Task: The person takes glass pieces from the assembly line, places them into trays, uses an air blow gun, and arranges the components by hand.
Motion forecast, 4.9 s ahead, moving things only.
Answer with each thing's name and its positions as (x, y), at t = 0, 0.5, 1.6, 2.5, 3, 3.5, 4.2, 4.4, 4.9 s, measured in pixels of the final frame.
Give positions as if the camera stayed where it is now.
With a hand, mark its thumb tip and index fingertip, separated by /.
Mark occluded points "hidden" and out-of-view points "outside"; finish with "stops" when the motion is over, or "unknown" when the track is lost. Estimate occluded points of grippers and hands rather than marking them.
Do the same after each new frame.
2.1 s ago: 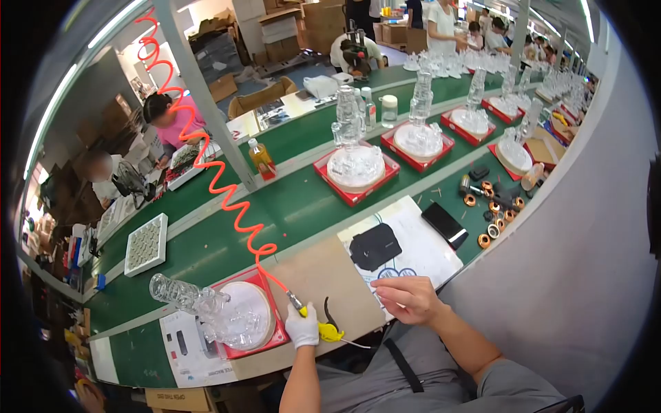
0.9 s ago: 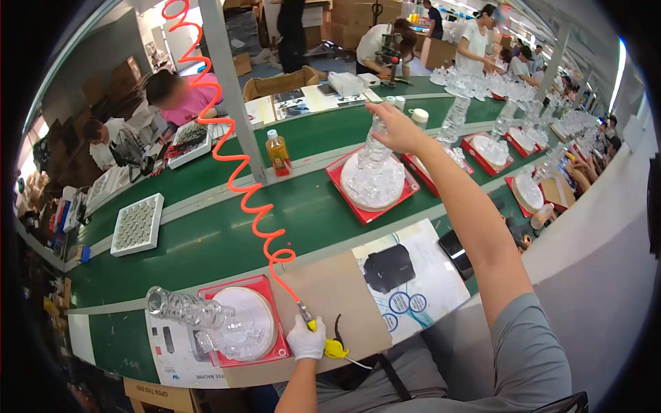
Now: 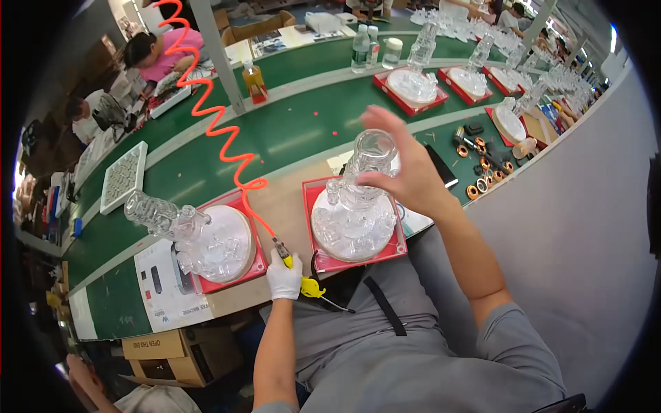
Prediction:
right hand: (368, 164)/(379, 117) (399, 263)/(407, 252) (399, 253)/(400, 248) (436, 300)/(437, 297) (428, 289)/(429, 274) (402, 242)/(407, 243) (416, 266)/(416, 265) (411, 345)/(400, 340) outside

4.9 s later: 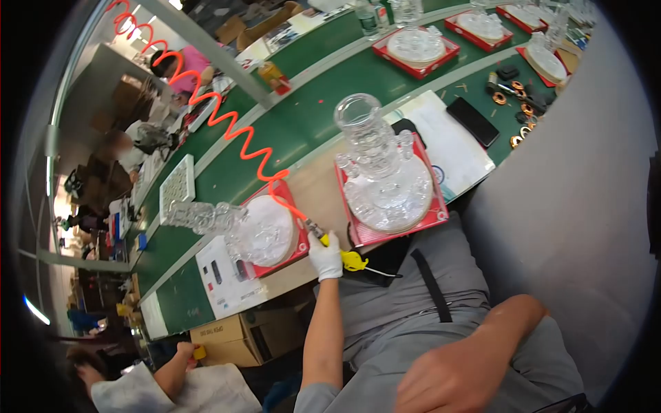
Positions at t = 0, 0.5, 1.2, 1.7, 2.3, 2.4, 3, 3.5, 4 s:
yellow air blow gun: (344, 256) (364, 286) (447, 164) (409, 151) (429, 170) (431, 169) (433, 180) (437, 196) (423, 218)
glass piece on red tray: (384, 180) (384, 180) (390, 184) (374, 181) (372, 177) (373, 176) (345, 193) stops
left hand: (331, 232)/(321, 231) (358, 267)/(348, 262) (404, 108)/(386, 99) (352, 73)/(348, 90) (372, 98)/(334, 77) (369, 99)/(335, 76) (404, 173)/(401, 168) (376, 270)/(365, 254) (384, 264)/(375, 250)
right hand: outside (423, 303)/(425, 262) (420, 154)/(444, 130) (394, 158)/(418, 129) (397, 161)/(406, 133) (396, 160)/(405, 133) (390, 151)/(406, 127) (422, 174)/(425, 146) (414, 190)/(419, 173)

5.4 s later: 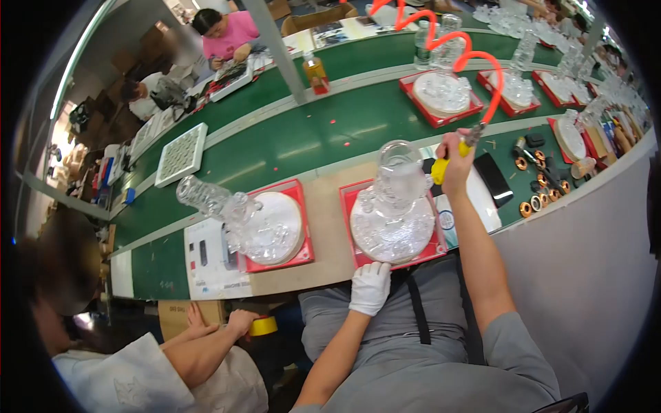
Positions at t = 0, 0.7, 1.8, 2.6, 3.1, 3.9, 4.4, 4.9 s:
yellow air blow gun: (447, 163) (482, 200) (481, 198) (344, 224) (340, 219) stops
glass piece on red tray: (393, 212) (379, 209) (247, 223) stops
left hand: (390, 275)/(388, 266) (381, 264)/(372, 261) (261, 271)/(260, 267) (352, 240)/(336, 231) (351, 231)/(332, 225) stops
right hand: (452, 136)/(458, 130) (484, 173)/(484, 160) (472, 174)/(479, 165) (415, 233)/(421, 238) (422, 227)/(425, 243) stops

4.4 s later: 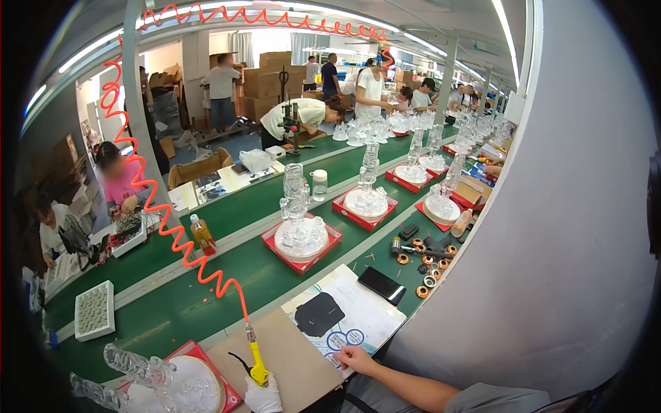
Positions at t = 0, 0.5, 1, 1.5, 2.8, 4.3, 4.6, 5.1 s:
yellow air blow gun: (258, 369) (258, 369) (259, 368) (260, 369) (261, 368) (259, 362) (259, 367) (256, 382)
glass piece on red tray: (299, 227) (299, 227) (299, 227) (299, 227) (299, 227) (285, 236) (288, 260) (307, 352)
left hand: (273, 375)/(254, 376) (273, 375)/(254, 376) (272, 373)/(253, 377) (274, 374)/(258, 379) (271, 374)/(256, 378) (270, 372)/(254, 375) (271, 378)/(255, 381) (262, 391)/(247, 388)
right hand: (334, 355)/(341, 362) (335, 355)/(341, 362) (504, 368)/(456, 401) outside (382, 387)/(385, 388) (278, 216)/(270, 191) (282, 238)/(275, 203) (311, 334)/(318, 296)

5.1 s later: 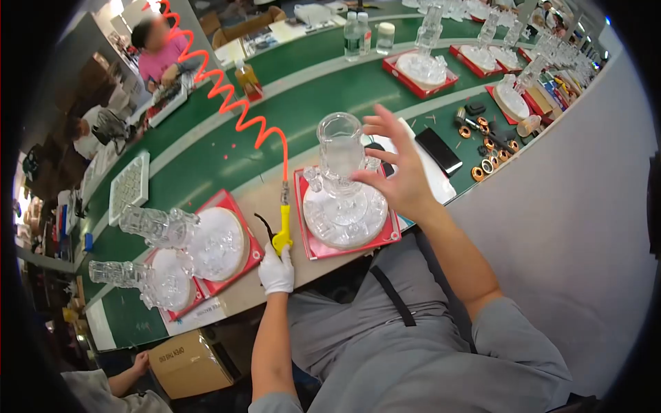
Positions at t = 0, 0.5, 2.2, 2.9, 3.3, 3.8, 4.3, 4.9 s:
right hand: (355, 169)/(373, 121) (393, 248)/(402, 232) (392, 225)/(394, 227) (441, 254)/(440, 264) (408, 246)/(413, 241) (402, 239)/(405, 237) (388, 236)/(392, 233) (418, 233)/(419, 236)

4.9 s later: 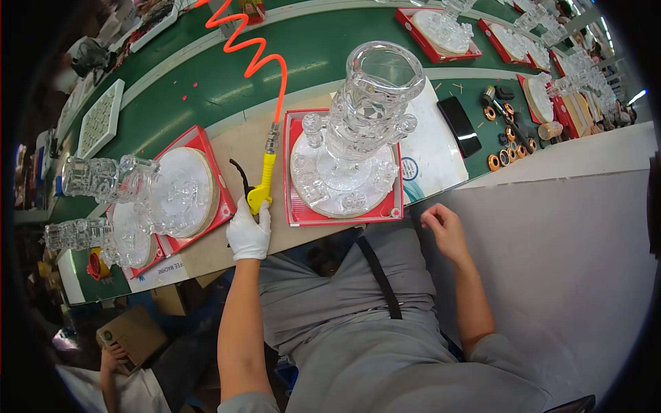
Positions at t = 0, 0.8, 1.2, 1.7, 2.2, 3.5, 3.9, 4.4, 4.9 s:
right hand: (423, 216)/(424, 219) (397, 211)/(402, 223) (407, 211)/(407, 220) (404, 206)/(405, 205) (410, 204)/(405, 209) (416, 209)/(414, 208) (419, 204)/(415, 203) (397, 212)/(396, 211) (426, 209)/(426, 208)

